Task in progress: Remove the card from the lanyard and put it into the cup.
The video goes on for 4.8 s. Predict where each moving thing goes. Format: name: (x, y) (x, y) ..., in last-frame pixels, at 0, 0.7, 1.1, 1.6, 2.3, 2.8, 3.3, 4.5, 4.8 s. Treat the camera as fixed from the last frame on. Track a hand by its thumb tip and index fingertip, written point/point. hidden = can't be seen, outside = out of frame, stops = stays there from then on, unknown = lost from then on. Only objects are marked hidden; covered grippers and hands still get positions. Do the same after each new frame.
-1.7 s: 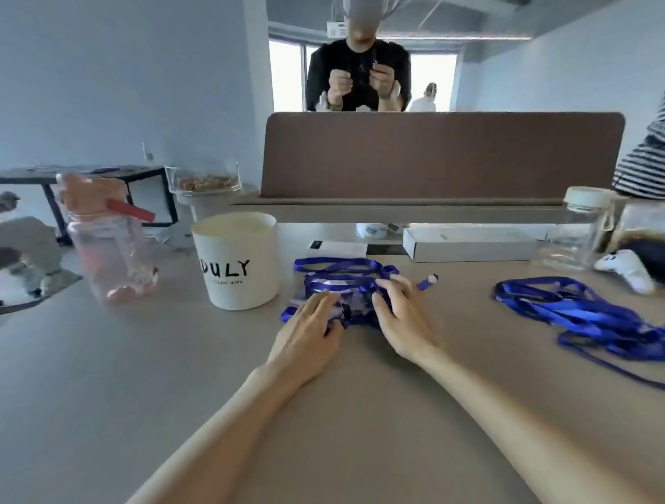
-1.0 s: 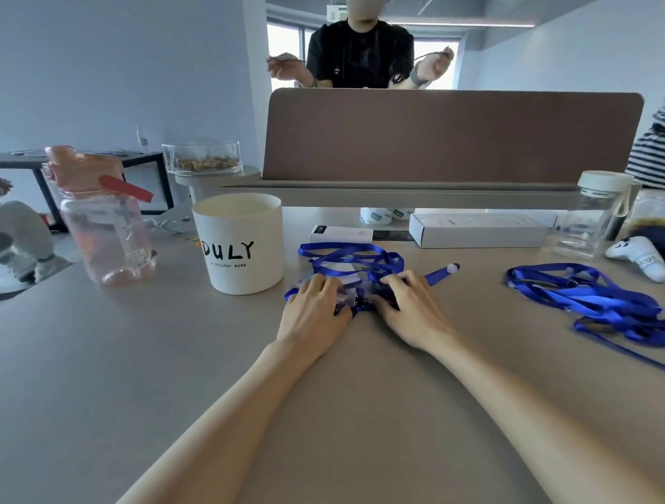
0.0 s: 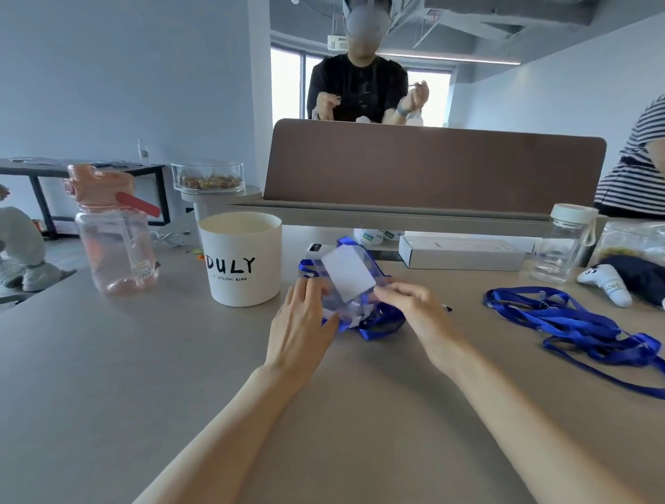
clear badge holder with white card: (348, 272) (418, 255) (411, 273) (328, 296) (402, 254) (408, 260) (400, 274) (371, 327) (371, 328)
blue lanyard with black clip: (374, 319) (359, 299) (340, 330) (314, 346) (300, 335) (303, 344) (308, 359) (322, 359) (323, 362)
left hand: (334, 313)/(326, 293) (297, 294)/(309, 280) (250, 287)/(256, 269) (267, 326)/(287, 312) (389, 338)/(382, 333) (350, 326)/(359, 316) (350, 312)/(357, 316) (337, 320)/(343, 299) (344, 321)/(341, 298)
right hand: (374, 287)/(366, 298) (432, 278)/(426, 275) (430, 285)/(423, 283) (359, 300)/(354, 301) (406, 282)/(386, 279) (389, 289)/(405, 274) (387, 302)/(394, 287) (351, 322)/(347, 315) (353, 318)/(348, 314)

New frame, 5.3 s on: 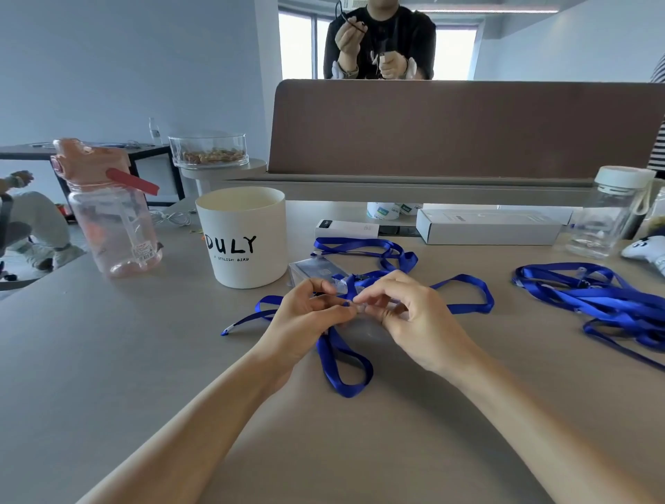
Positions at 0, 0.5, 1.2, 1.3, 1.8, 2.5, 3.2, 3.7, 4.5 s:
clear badge holder with white card: (382, 319) (389, 320) (384, 314) (383, 313) (379, 309) (403, 348) stops
blue lanyard with black clip: (332, 353) (335, 356) (333, 354) (332, 355) (326, 345) (312, 332) (329, 280) (298, 278) (230, 172)
left hand: (354, 309)/(340, 295) (357, 308)/(335, 295) (358, 308)/(331, 295) (358, 307)/(331, 294) (342, 301)/(328, 290) (345, 295)/(336, 290) (305, 281)/(308, 286) (271, 273)/(290, 261) (198, 134)/(203, 111)
right hand: (364, 310)/(349, 302) (371, 317)/(359, 312) (362, 306)/(358, 307) (363, 303)/(359, 305) (357, 300)/(351, 272) (360, 303)/(355, 287) (424, 260)/(429, 265) (401, 273)/(393, 273) (266, 197)/(266, 201)

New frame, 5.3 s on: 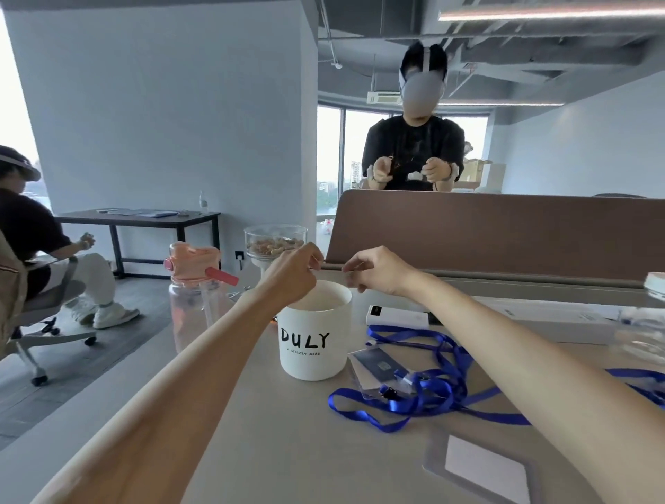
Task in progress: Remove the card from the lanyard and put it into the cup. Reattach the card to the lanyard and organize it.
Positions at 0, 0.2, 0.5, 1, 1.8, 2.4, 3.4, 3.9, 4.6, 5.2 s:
blue lanyard with white clip: hidden hidden hidden hidden hidden hidden outside (571, 400) (442, 440) (466, 419)
bundle of spare blue lanyards: (639, 382) (639, 382) (639, 382) outside stops
left hand: (299, 276)/(321, 262) (339, 269)/(357, 263) (437, 331)/(448, 329) (598, 403)/(602, 397) (636, 368)/(624, 385) (646, 383)/(632, 381) (578, 306)/(598, 313) (474, 318)/(480, 319) (400, 393)/(400, 414) (421, 405)/(410, 420)
right hand: (348, 281)/(344, 277) (385, 288)/(380, 289) (481, 346)/(471, 343) outside outside outside outside (627, 369)/(585, 351) (485, 439)/(485, 425) (511, 408)/(526, 427)

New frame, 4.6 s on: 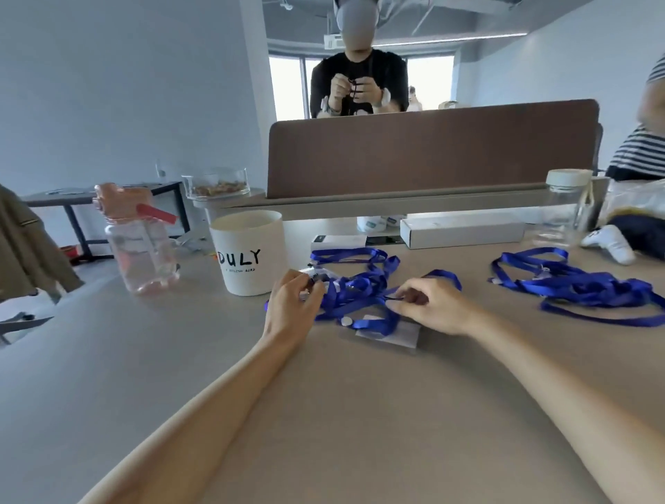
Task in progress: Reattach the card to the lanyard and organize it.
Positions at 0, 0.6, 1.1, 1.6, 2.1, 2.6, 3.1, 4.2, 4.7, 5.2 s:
clear badge holder with white card: (390, 331) (390, 331) (384, 328) (397, 346) (396, 317) (389, 325) (391, 326) (402, 331) (395, 327) (396, 382)
blue lanyard with white clip: (353, 314) (374, 296) (365, 298) (368, 301) (341, 311) (337, 319) (334, 322) (350, 322) (358, 320) (357, 312)
left hand: (318, 283)/(319, 299) (336, 290)/(321, 298) (343, 292)/(339, 290) (335, 302)/(340, 301) (338, 299)/(348, 298) (346, 301)/(357, 300) (340, 301)/(349, 292) (358, 318)/(360, 308) (364, 319)/(366, 306) (370, 323)/(370, 311)
right hand: (384, 305)/(392, 300) (414, 286)/(425, 297) (367, 342)/(382, 318) (377, 359)/(376, 315) (393, 297)/(385, 282) (386, 299)/(372, 284) (387, 302)/(372, 287) (383, 314)/(379, 298) (370, 323)/(362, 316) (367, 331)/(373, 331)

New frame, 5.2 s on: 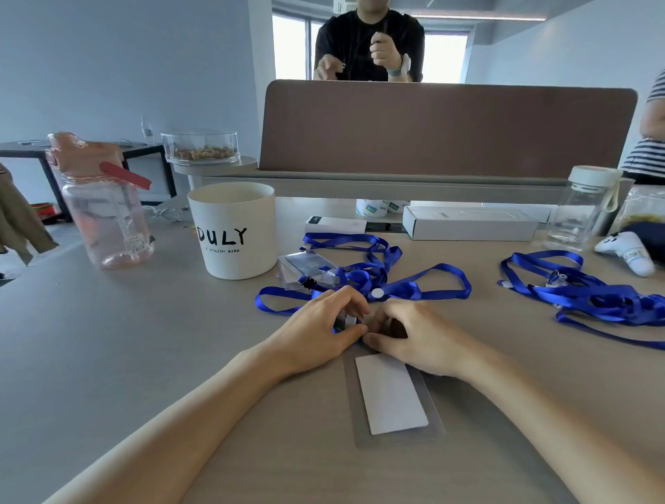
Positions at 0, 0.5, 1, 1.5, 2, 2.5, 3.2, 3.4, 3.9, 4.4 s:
clear badge holder with white card: (391, 393) (397, 390) (407, 382) (400, 380) (421, 337) outside outside outside outside outside
blue lanyard with white clip: (353, 312) (350, 312) (350, 311) (348, 306) (367, 288) (565, 372) outside outside outside outside
left hand: (367, 326)/(368, 313) (370, 327)/(365, 318) (367, 319)/(362, 315) (368, 317)/(369, 319) (366, 291)/(367, 303) outside outside outside outside/(661, 296) outside/(658, 287)
right hand: (363, 335)/(370, 335) (367, 334)/(365, 338) (369, 330)/(368, 322) (371, 320)/(369, 305) (419, 355)/(405, 310) outside outside outside outside outside

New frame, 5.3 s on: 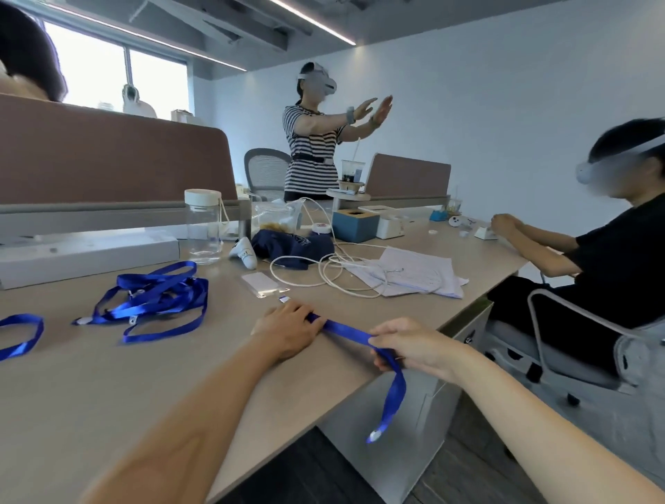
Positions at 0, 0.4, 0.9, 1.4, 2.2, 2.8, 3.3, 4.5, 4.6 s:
blue lanyard with white clip: (359, 337) (379, 354) (360, 350) (360, 350) hidden hidden hidden hidden hidden
tangled blue lanyards with badges: (21, 335) (21, 335) (21, 335) (21, 335) outside outside (14, 382) (22, 387) (20, 393)
left hand: (320, 317)/(317, 315) (320, 320)/(312, 311) (313, 328)/(313, 320) (72, 345)/(87, 337) outside outside outside outside outside
right hand: (369, 343)/(364, 341) (432, 377)/(419, 381) (426, 358)/(418, 360) (125, 332)/(120, 345) outside outside outside outside outside

